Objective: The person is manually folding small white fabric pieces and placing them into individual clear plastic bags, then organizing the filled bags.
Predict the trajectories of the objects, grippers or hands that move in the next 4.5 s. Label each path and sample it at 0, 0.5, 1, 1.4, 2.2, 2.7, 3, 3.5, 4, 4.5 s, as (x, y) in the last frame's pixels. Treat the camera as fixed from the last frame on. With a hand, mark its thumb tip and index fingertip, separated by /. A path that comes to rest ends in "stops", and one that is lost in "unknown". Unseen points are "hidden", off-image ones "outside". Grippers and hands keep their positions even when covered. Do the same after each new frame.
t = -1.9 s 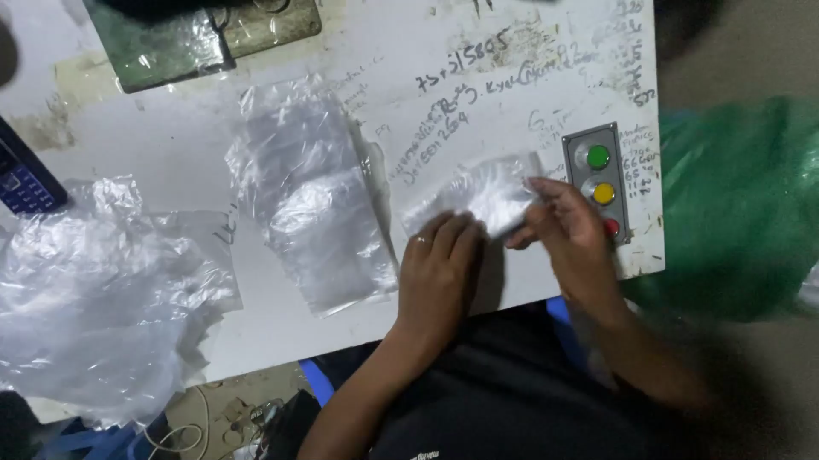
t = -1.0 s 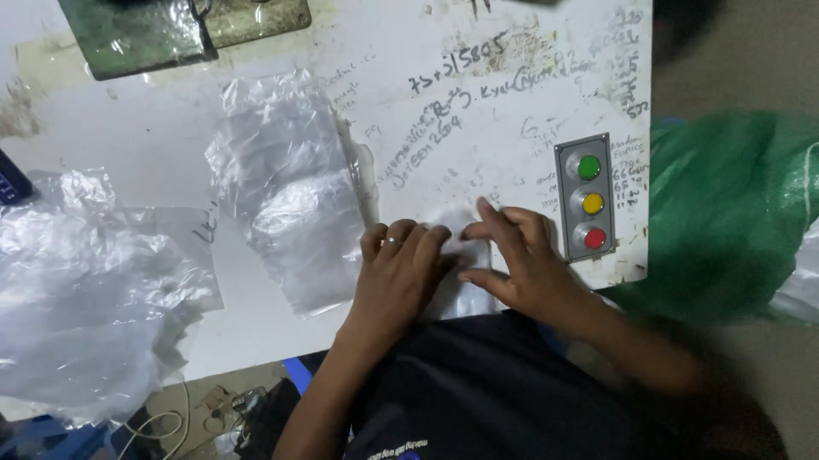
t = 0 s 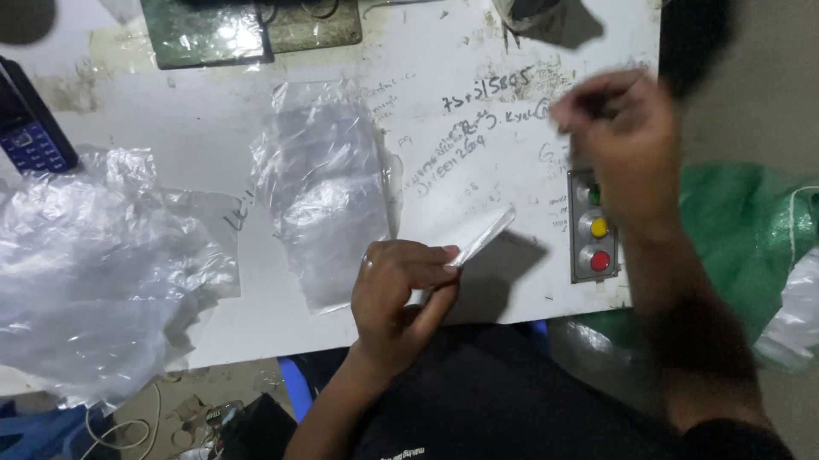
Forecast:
small packet of folded plastic bags: (471, 240) (454, 225) (456, 211) (502, 246) (498, 160) stops
stack of clear plastic bags: (324, 194) (324, 194) (324, 194) (324, 194) (343, 202) (420, 324) (419, 312) (402, 279) (442, 245) (434, 246)
single clear plastic bag: hidden hidden hidden hidden hidden hidden hidden (181, 254) (195, 233) (218, 213)
left hand: (453, 270)/(448, 276) (488, 266)/(475, 275) (491, 240)/(485, 246) (465, 246)/(449, 227) (357, 204)/(326, 220) (398, 354)/(366, 386) (387, 306)/(382, 311) (378, 286)/(366, 279) (159, 258)/(178, 255) (258, 227)/(226, 240)
right hand: (559, 113)/(580, 98) outside (507, 234)/(511, 264) (515, 246)/(525, 238) (393, 299)/(401, 236) (463, 301)/(449, 276) (420, 337)/(419, 306) (393, 299)/(391, 269) (426, 257)/(432, 233) (422, 267)/(435, 239)

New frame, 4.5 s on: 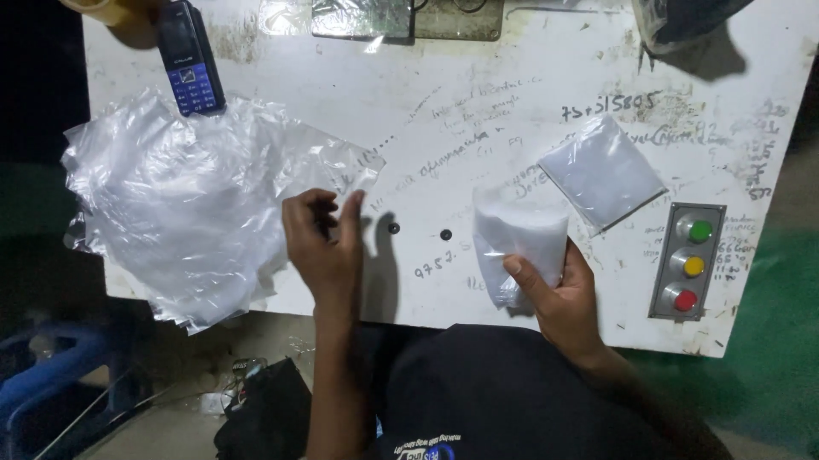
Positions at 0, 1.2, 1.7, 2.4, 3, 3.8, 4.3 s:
stack of clear plastic bags: (520, 245) (501, 263) (478, 260) (443, 244) (495, 224) (478, 291) (469, 282)
single clear plastic bag: (333, 172) (359, 211) (437, 259) (424, 237) hidden hidden hidden
left hand: (363, 193)/(333, 199) (373, 227)/(360, 234) (435, 231)/(440, 246) (503, 278)/(497, 264) (484, 246)/(483, 205) (476, 270)/(461, 239) (456, 267)/(454, 260)
right hand: (510, 262)/(525, 238) (498, 277)/(509, 250) (482, 275)/(493, 242) (477, 301)/(469, 289) (505, 230)/(514, 211) (483, 287)/(484, 229) (475, 293)/(489, 233)

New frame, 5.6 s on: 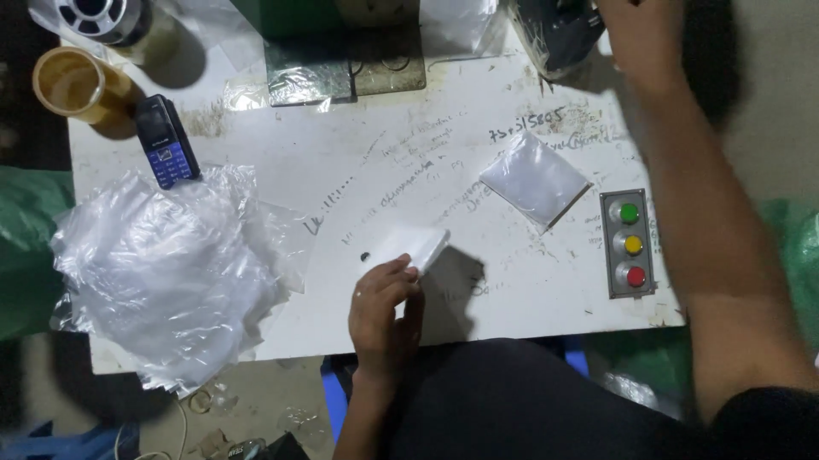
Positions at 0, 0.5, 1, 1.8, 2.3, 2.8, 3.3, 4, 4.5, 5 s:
small packet of folded plastic bags: (535, 180) (535, 180) (535, 180) (508, 183) outside hidden hidden hidden hidden hidden
stack of clear plastic bags: (409, 253) (422, 249) (464, 252) (517, 168) outside hidden hidden hidden hidden hidden
left hand: (415, 282)/(414, 295) (446, 279)/(444, 289) (455, 266)/(447, 251) (452, 257)/(447, 245) (453, 261)/(451, 248) (456, 264)/(454, 251) (423, 147)/(420, 143) (425, 152)/(422, 154) stops

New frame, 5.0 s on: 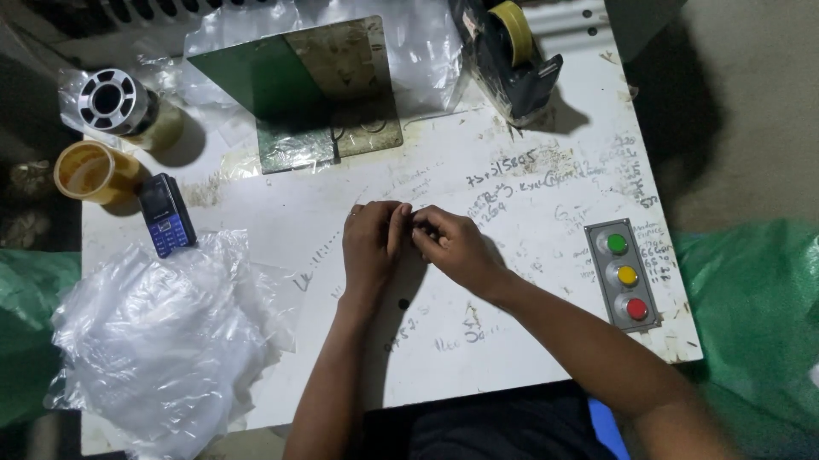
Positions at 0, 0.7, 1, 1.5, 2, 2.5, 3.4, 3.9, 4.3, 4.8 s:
stack of clear plastic bags: (420, 57) (420, 57) (420, 57) (420, 57) (399, 20) (518, 188) (489, 432) (472, 382) (491, 397) (523, 358)
stack of clear plastic bags: (243, 32) (243, 32) (243, 32) (243, 32) (224, 28) (311, 175) (407, 260) stops
left hand: (407, 206)/(405, 211) (405, 205)/(405, 210) (405, 205)/(404, 210) (195, 124)/(233, 141) (214, 18)/(218, 59) (307, 190)/(290, 176) (463, 457)/outside (466, 424)/(454, 391) (465, 437)/(456, 413) (310, 314)/(295, 322)
right hand: (414, 234)/(413, 226) (413, 234)/(415, 227) (414, 232)/(413, 225) (475, 100)/(487, 95) (411, 33)/(427, 32) (541, 186)/(582, 175) (520, 417)/(511, 379) (486, 413)/(486, 375) (494, 411)/(487, 366) (518, 364)/(516, 327)

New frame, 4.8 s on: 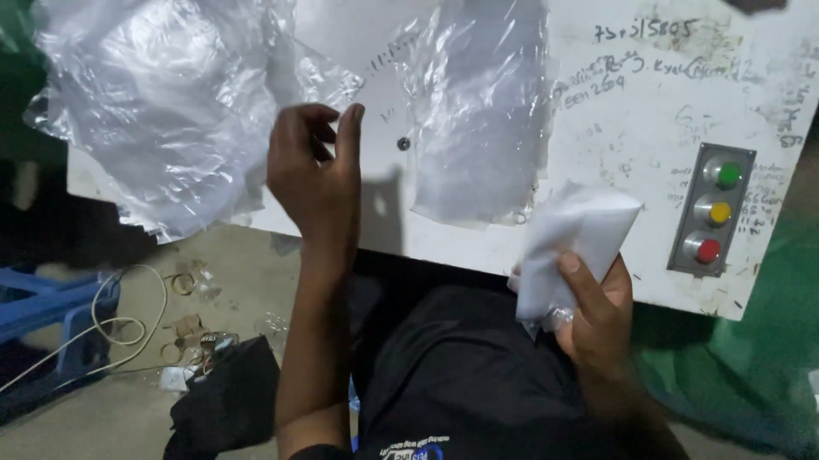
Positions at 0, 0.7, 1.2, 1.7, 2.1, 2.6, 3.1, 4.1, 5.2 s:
stack of clear plastic bags: (573, 256) (510, 252) (449, 259) (495, 217) (613, 193) (597, 192) (570, 235) (580, 234) (624, 128)
single clear plastic bag: (320, 83) (388, 178) (407, 223) (484, 212) hidden hidden hidden hidden hidden
left hand: (357, 123)/(337, 125) (415, 208)/(393, 212) (437, 220)/(437, 235) (548, 245)/(538, 239) (595, 216)/(596, 200) (592, 184)/(604, 155) (571, 209)/(562, 200) (572, 207)/(555, 208) (648, 175)/(638, 184)
right hand: (566, 259)/(571, 226) (502, 262)/(505, 231) (470, 283)/(459, 244) (529, 275)/(518, 247) (644, 224)/(635, 217) (593, 225)/(634, 177) (572, 239)/(577, 212) (588, 213)/(592, 208) (736, 65)/(730, 108)

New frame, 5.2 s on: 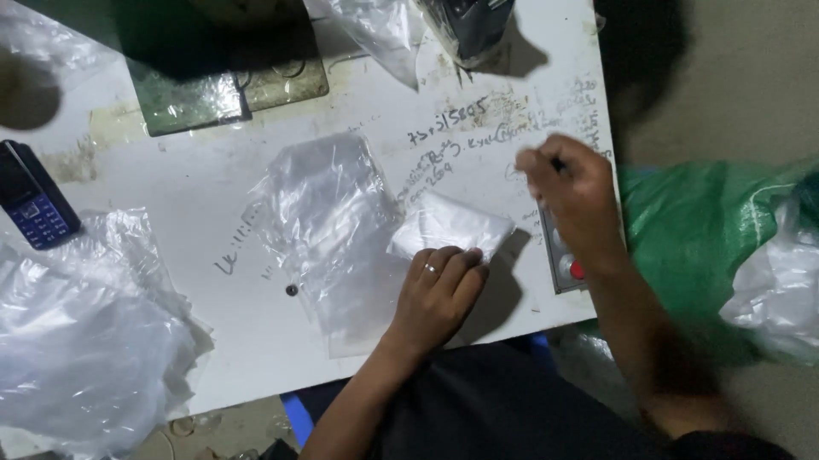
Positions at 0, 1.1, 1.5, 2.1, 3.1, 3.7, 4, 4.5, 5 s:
stack of clear plastic bags: (333, 236) (333, 236) (340, 233) (436, 349) (423, 268) (438, 282) (423, 284) (389, 299) (391, 329)
single clear plastic bag: hidden hidden hidden hidden hidden (133, 337) (179, 332) (344, 300) (320, 287)
left hand: (487, 260)/(482, 269) (343, 275)/(274, 246) (356, 243)/(273, 227) (408, 395)/(402, 403) (263, 315)/(260, 320) (94, 341)/(108, 345) (148, 332)/(161, 336) (308, 280)/(325, 308) (353, 286)/(351, 293)
right hand: (514, 152)/(528, 180) (605, 246)/(626, 228) (364, 228)/(389, 161) (469, 355)/(456, 343) (421, 285)/(414, 252) (429, 292)/(418, 263) (412, 293)/(415, 256) (387, 297)/(385, 275) (392, 327)/(376, 302)

